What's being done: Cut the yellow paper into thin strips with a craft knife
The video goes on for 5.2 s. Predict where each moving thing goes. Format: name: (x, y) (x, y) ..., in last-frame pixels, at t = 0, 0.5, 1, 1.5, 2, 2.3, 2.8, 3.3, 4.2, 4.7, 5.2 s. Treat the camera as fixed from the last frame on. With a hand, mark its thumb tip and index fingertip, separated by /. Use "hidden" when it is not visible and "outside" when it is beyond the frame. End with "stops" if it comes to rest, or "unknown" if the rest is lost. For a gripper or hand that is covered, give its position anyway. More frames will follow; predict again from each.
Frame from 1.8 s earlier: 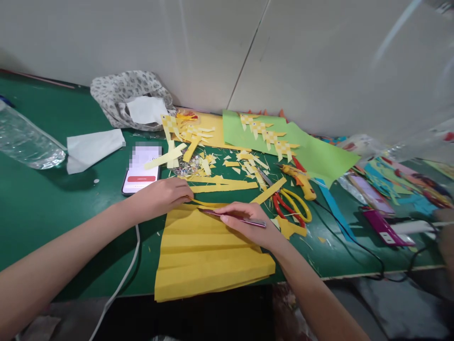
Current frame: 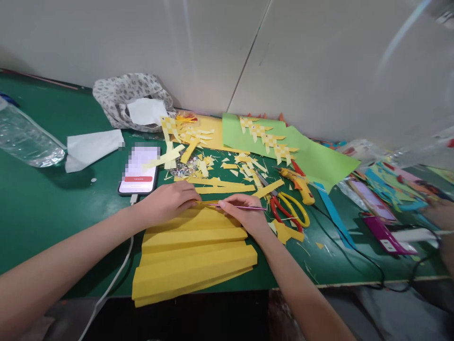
purple craft knife: (241, 207) (249, 205) (261, 206) (282, 207) (244, 205) (240, 205) (260, 205) (286, 208) (247, 206) (273, 207) (243, 206)
right hand: (217, 203)/(218, 206) (227, 202)/(228, 205) (243, 203)/(243, 206) (258, 203)/(258, 205) (219, 202)/(221, 205) (218, 202)/(219, 205) (240, 202)/(241, 204) (262, 202)/(263, 205) (223, 202)/(224, 205) (251, 202)/(251, 204) (219, 203)/(220, 206)

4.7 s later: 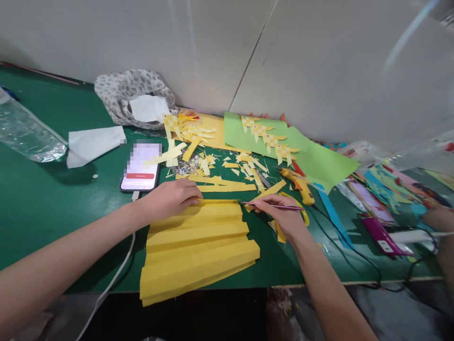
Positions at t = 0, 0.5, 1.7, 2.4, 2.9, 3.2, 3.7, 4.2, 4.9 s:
purple craft knife: (275, 207) (245, 204) (245, 204) (250, 206) (246, 211) (234, 209) (253, 206) (254, 197) (267, 185)
thin yellow paper strip: hidden hidden hidden hidden hidden hidden (206, 200) (215, 203) (219, 179)
left hand: (198, 198)/(200, 200) (197, 198)/(200, 200) (196, 196)/(200, 200) (196, 197)/(199, 200) (185, 198)/(189, 199) (181, 196)/(185, 200) (181, 195)/(184, 199) (182, 188)/(187, 189) (190, 211)/(193, 190)
right hand: (253, 201)/(253, 203) (221, 201)/(222, 204) (221, 200)/(223, 204) (226, 201)/(228, 205) (223, 207)/(226, 210) (209, 204)/(212, 207) (227, 201)/(230, 205) (231, 196)/(234, 190) (245, 180)/(262, 172)

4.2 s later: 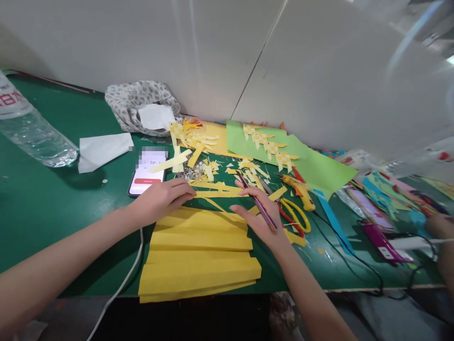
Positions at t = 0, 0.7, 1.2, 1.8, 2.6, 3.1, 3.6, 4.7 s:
pleated yellow paper sheet: (200, 254) (201, 254) (201, 254) (200, 256) (219, 187) (221, 184) stops
purple craft knife: (258, 204) (270, 192) (259, 218) (260, 222) (262, 219) (232, 220) (245, 217) (223, 200)
thin yellow paper strip: (221, 208) (224, 186) (228, 184) (228, 184) hidden hidden hidden hidden
left hand: (189, 194)/(193, 195) (197, 217)/(199, 196) (197, 221)/(198, 207) (199, 217)/(202, 201) (193, 186)/(179, 184) (191, 202)/(181, 189) (189, 205)/(184, 194) (194, 202)/(190, 191)
right hand: (236, 202)/(238, 196) (249, 187)/(265, 179) (239, 207)/(249, 216) (238, 229)/(248, 219) (249, 218)/(255, 219) (228, 220)/(224, 225) (229, 216)/(234, 217) (209, 199)/(216, 203)

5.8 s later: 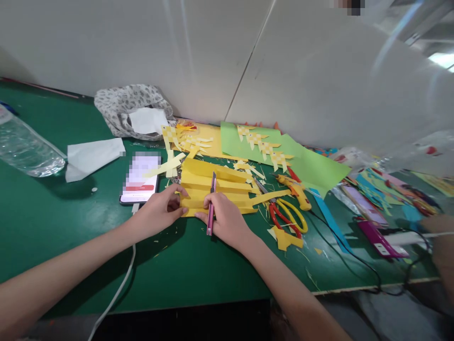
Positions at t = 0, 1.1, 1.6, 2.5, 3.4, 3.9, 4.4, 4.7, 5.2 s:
purple craft knife: (211, 205) (251, 206) (235, 206) (266, 206) (252, 232) (236, 224) (222, 205) (220, 205) (228, 207)
left hand: (187, 208)/(185, 198) (190, 209)/(184, 200) (183, 209)/(185, 204) (172, 222)/(211, 221) (174, 222)/(206, 224) (176, 222)/(205, 225) (179, 221)/(176, 229) (176, 221)/(170, 229) (184, 201)/(173, 204)
right hand: (199, 211)/(205, 207) (239, 205)/(244, 210) (223, 209)/(230, 208) (255, 205)/(259, 209) (250, 229)/(241, 231) (232, 221)/(229, 226) (211, 209)/(216, 209) (211, 214)/(216, 208) (226, 213)/(221, 216)

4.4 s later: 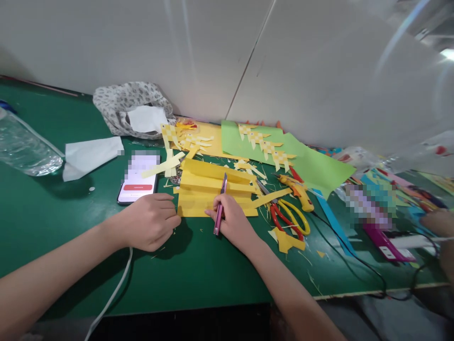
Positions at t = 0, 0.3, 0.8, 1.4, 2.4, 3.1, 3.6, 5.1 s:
purple craft knife: (221, 206) (219, 206) (227, 207) (249, 223) (233, 206) (218, 206) (241, 202) (224, 207)
left hand: (176, 222)/(173, 230) (173, 221)/(167, 230) (182, 201)/(170, 204) (182, 212)/(172, 207) (177, 211)/(178, 208) (175, 212)/(175, 208) stops
right hand: (210, 209)/(215, 210) (210, 214)/(215, 209) (225, 214)/(219, 217) (231, 220)/(224, 217) (222, 204)/(224, 206) (205, 202)/(213, 207) (228, 201)/(235, 206) (209, 204)/(217, 209)

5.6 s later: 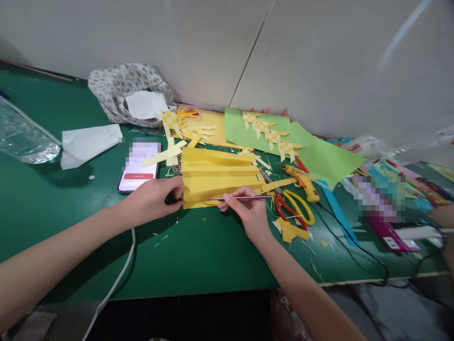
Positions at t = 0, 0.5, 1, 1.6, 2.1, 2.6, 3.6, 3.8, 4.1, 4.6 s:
purple craft knife: (241, 198) (234, 198) (226, 198) (239, 197) (223, 198) (225, 197) (228, 197) (224, 199) stops
right hand: (224, 195)/(230, 200) (217, 195)/(225, 200) (210, 197)/(218, 201) (222, 195)/(229, 199) (205, 198)/(214, 201) (207, 195)/(216, 200) (209, 195)/(217, 200) (206, 198)/(214, 202) stops

